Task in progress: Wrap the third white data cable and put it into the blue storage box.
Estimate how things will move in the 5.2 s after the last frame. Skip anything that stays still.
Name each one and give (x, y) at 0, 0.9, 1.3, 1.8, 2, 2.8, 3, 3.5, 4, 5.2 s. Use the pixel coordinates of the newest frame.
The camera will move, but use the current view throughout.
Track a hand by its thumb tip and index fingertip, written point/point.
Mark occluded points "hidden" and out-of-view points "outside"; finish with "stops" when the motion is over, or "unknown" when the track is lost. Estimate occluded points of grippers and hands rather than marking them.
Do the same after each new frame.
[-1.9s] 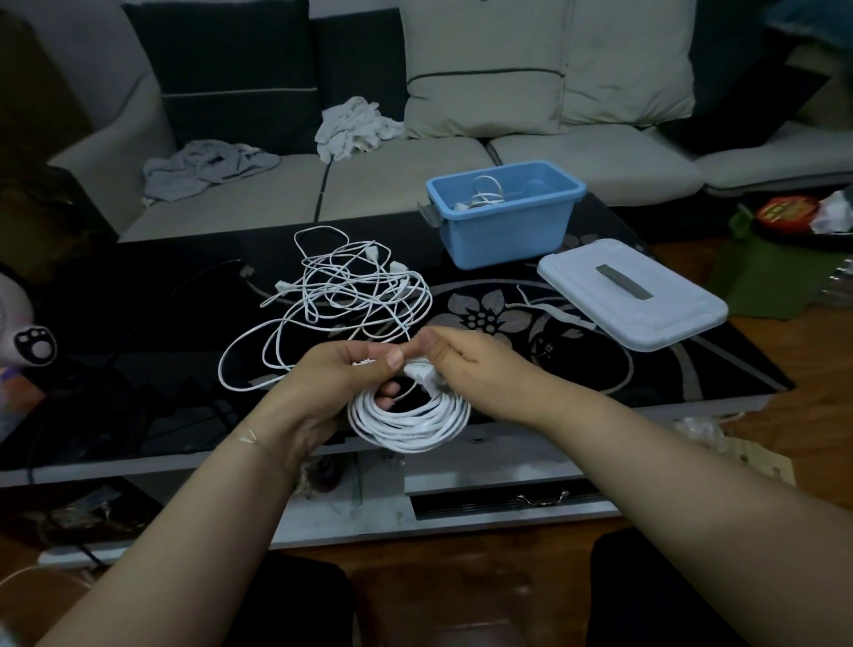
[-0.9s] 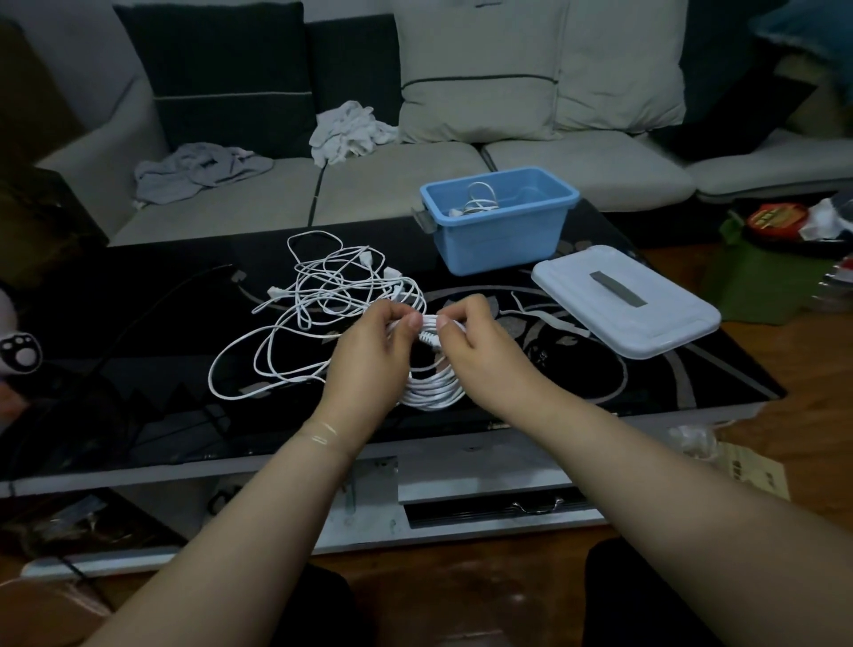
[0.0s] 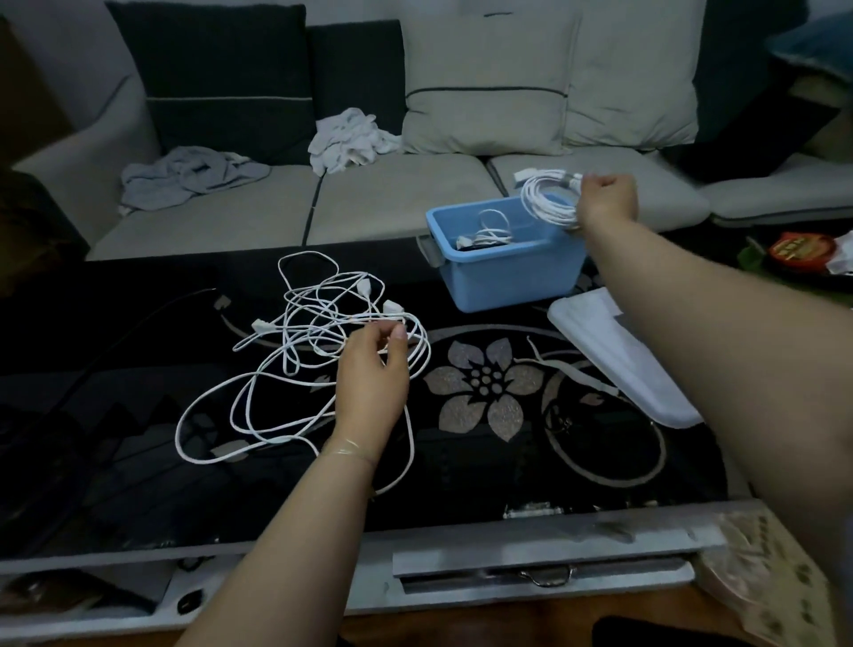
coiled white cable: (552, 197) (525, 237) stops
white cable with plug: (313, 360) (313, 360) (313, 360) (337, 374) (346, 379) (333, 459) (381, 437) (407, 449) (456, 460) (440, 452)
left hand: (398, 328)/(402, 330) (383, 368)/(380, 342) (384, 390)/(377, 371) (424, 435)/(406, 422) (425, 432)/(425, 433) (293, 371)/(326, 369) (375, 403)/(402, 397) (432, 406)/(449, 436) (453, 438)/(470, 473) (434, 406)/(455, 454)
right hand: (587, 169)/(587, 185) (457, 228)/(466, 226) (411, 323)/(418, 313) (421, 344)/(428, 346) (408, 364)/(423, 390) (406, 609)/(445, 612) (375, 457)/(370, 469) (418, 427)/(426, 465) (473, 405)/(482, 424) (449, 428)/(460, 472)

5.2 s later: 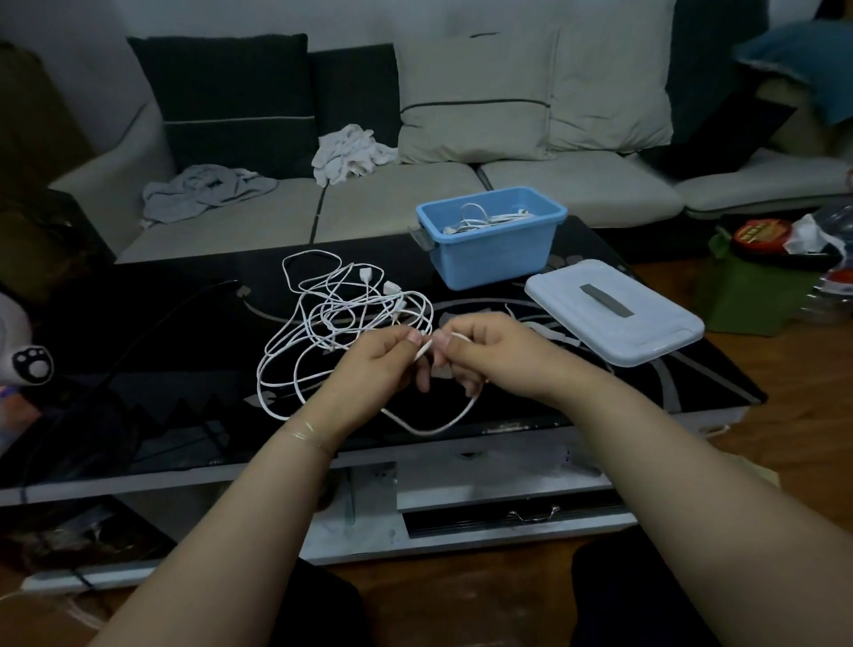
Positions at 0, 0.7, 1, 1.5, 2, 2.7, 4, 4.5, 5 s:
white cable with plug: (422, 352) (394, 370) (386, 359) (391, 354) (425, 357) (362, 362) (378, 351) (363, 361) (407, 339)
left hand: (419, 329)/(435, 361) (390, 302)/(430, 306) (377, 304)/(407, 308) (390, 316)/(408, 298) (425, 333)/(440, 376) (359, 304)/(375, 316) (368, 298)/(425, 318) (347, 305)/(372, 293) (418, 331)/(440, 347)
right hand: (429, 337)/(437, 367) (412, 344)/(407, 369) (399, 374)/(406, 379) (388, 405)/(408, 411) (429, 336)/(468, 349) (377, 393)/(394, 399) (426, 323)/(434, 354) (371, 400)/(382, 393) (401, 373)/(398, 382)

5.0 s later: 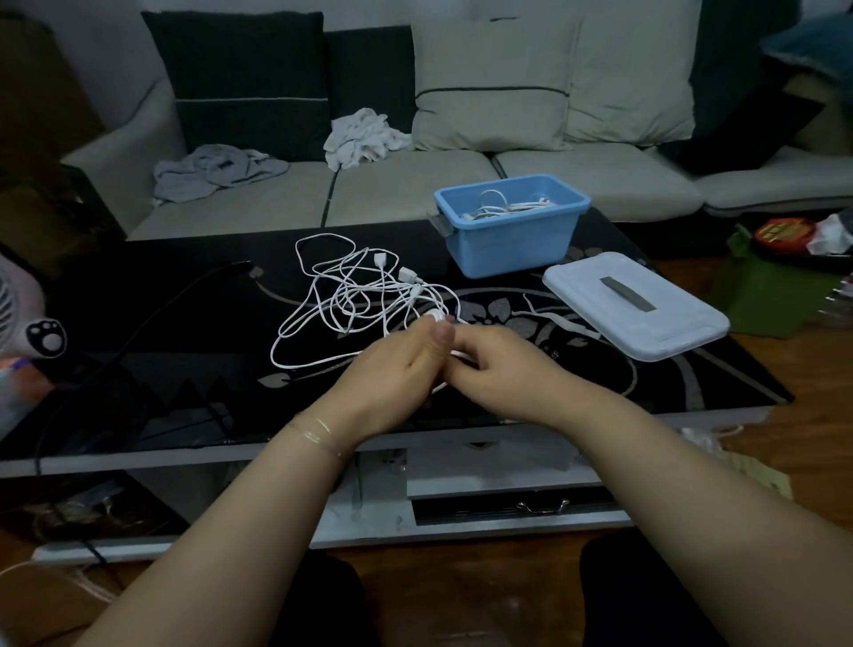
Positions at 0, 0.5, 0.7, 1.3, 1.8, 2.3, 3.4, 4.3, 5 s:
white cable with plug: (435, 323) (450, 338) (426, 345) (365, 334) (377, 319) (433, 331) (372, 338) (407, 334) (403, 362)
left hand: (452, 313)/(466, 333) (449, 322)/(474, 357) (430, 310)/(451, 351) (340, 270)/(367, 291) (380, 291)/(390, 289) (438, 306)/(442, 363) (366, 281)/(405, 277) (415, 316)/(431, 347) (419, 309)/(456, 353)
right hand: (427, 357)/(423, 366) (456, 305)/(495, 336) (450, 296)/(463, 338) (398, 355)/(410, 377) (386, 389)/(393, 388) (425, 354)/(464, 356) (394, 376)/(405, 385) (410, 357)/(423, 367) (431, 308)/(442, 340)

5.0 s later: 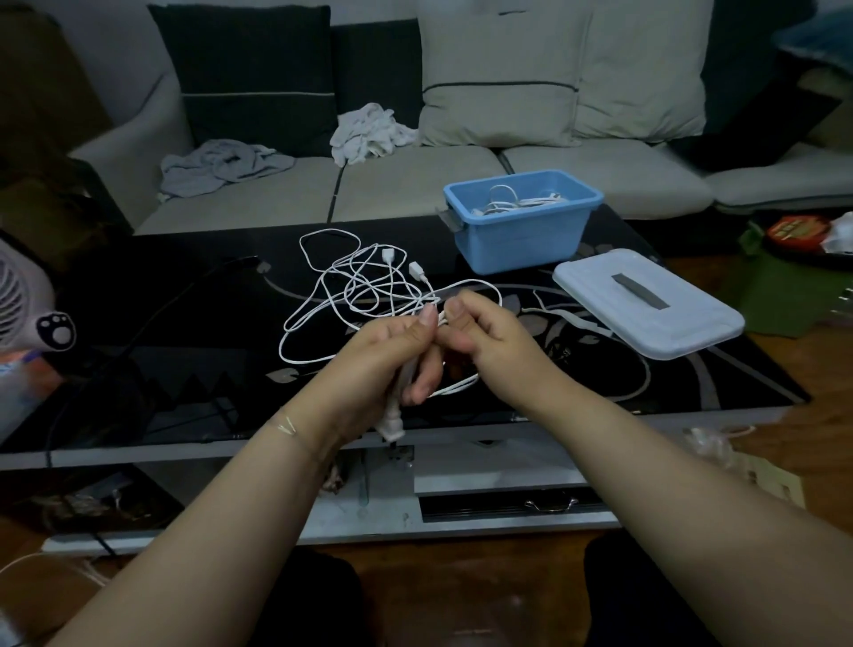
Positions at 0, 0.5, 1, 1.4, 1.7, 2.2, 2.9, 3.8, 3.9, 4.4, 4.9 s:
white cable with plug: (416, 358) (388, 339) (357, 314) (432, 345) (434, 339) (374, 330) (366, 314) (389, 341) (378, 335) (351, 344) (418, 337)
left hand: (434, 303)/(471, 349) (398, 281)/(430, 280) (357, 275)/(369, 261) (428, 308)/(453, 367) (459, 323)/(492, 349) (357, 271)/(421, 283) (384, 298)/(394, 296) (387, 290)/(451, 314) (368, 283)/(437, 300) (330, 274)/(369, 283) (415, 312)/(440, 386)
right hand: (444, 303)/(455, 336) (401, 354)/(398, 357) (385, 391)/(409, 395) (419, 349)/(453, 358) (438, 314)/(472, 332) (437, 339)/(444, 364) (388, 383)/(415, 399) (431, 312)/(437, 350) (418, 331)/(428, 365) (366, 399)/(388, 400) (407, 357)/(425, 362)

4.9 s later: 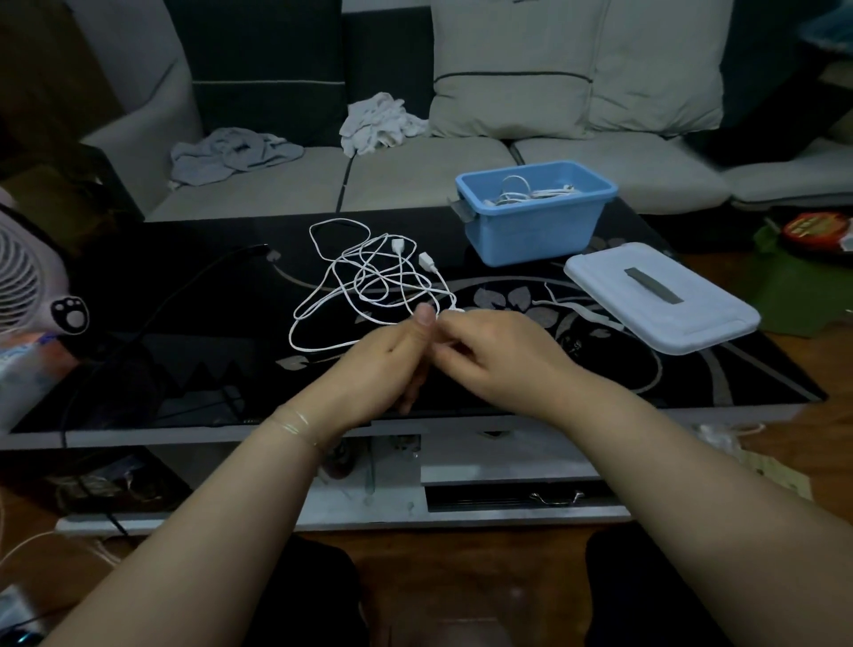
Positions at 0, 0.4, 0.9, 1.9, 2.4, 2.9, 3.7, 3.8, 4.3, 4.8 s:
white cable with plug: (433, 324) (446, 326) (373, 323) (355, 283) (413, 308) (405, 321) (404, 319) (416, 328) (417, 344) (371, 328)
left hand: (431, 298)/(455, 374) (445, 315)/(469, 357) (364, 264)/(429, 282) (374, 250)/(379, 233) (481, 358)/(419, 333) (420, 324)/(396, 339) (418, 325)/(396, 348) (430, 336)/(404, 359) (424, 287)/(462, 325) (361, 270)/(402, 280)
right hand: (422, 344)/(439, 350) (463, 290)/(487, 325) (430, 320)/(440, 340) (395, 365)/(405, 375) (429, 359)/(428, 360) (445, 332)/(460, 320) (457, 277)/(464, 298) (464, 279)/(486, 300) (435, 310)/(443, 350) (392, 358)/(406, 354)

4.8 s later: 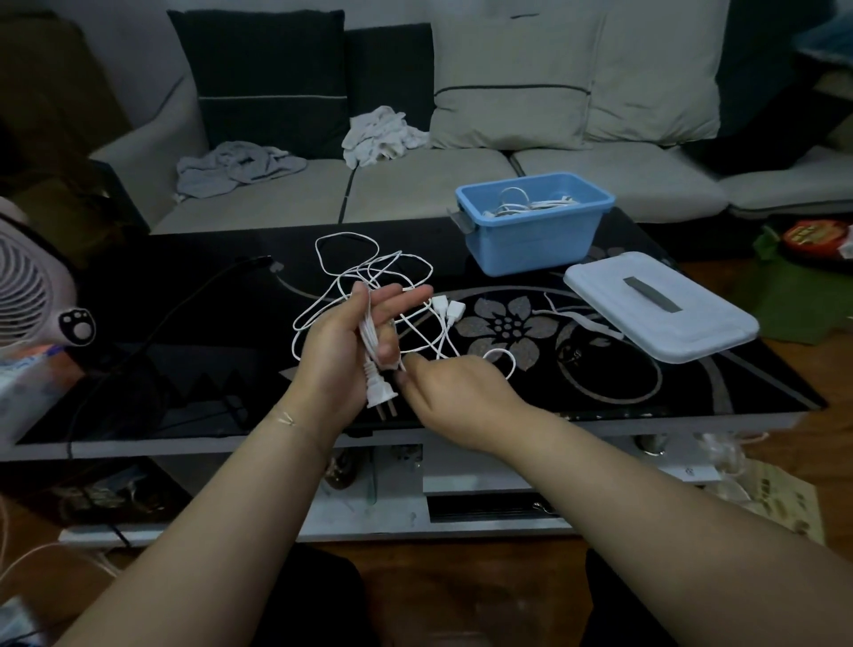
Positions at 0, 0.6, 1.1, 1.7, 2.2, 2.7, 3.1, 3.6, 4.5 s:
white cable with plug: (372, 339) (362, 300) (431, 344) (406, 324) (373, 331) (413, 335) (425, 382) (429, 387) (496, 328)
left hand: (362, 282)/(402, 292) (379, 279)/(390, 278) (471, 349)/(464, 349) (393, 284)/(450, 305) (356, 272)/(401, 286) (418, 317)/(436, 340) (436, 322)/(459, 377) (432, 324)/(453, 369) (481, 277)/(500, 304)
right hand: (392, 369)/(407, 365) (397, 375)/(405, 372) (430, 328)/(458, 329) (462, 285)/(467, 305) (400, 384)/(399, 371) (406, 393)/(407, 348) (415, 421)/(419, 394) (413, 383)/(426, 346) (486, 279)/(509, 287)

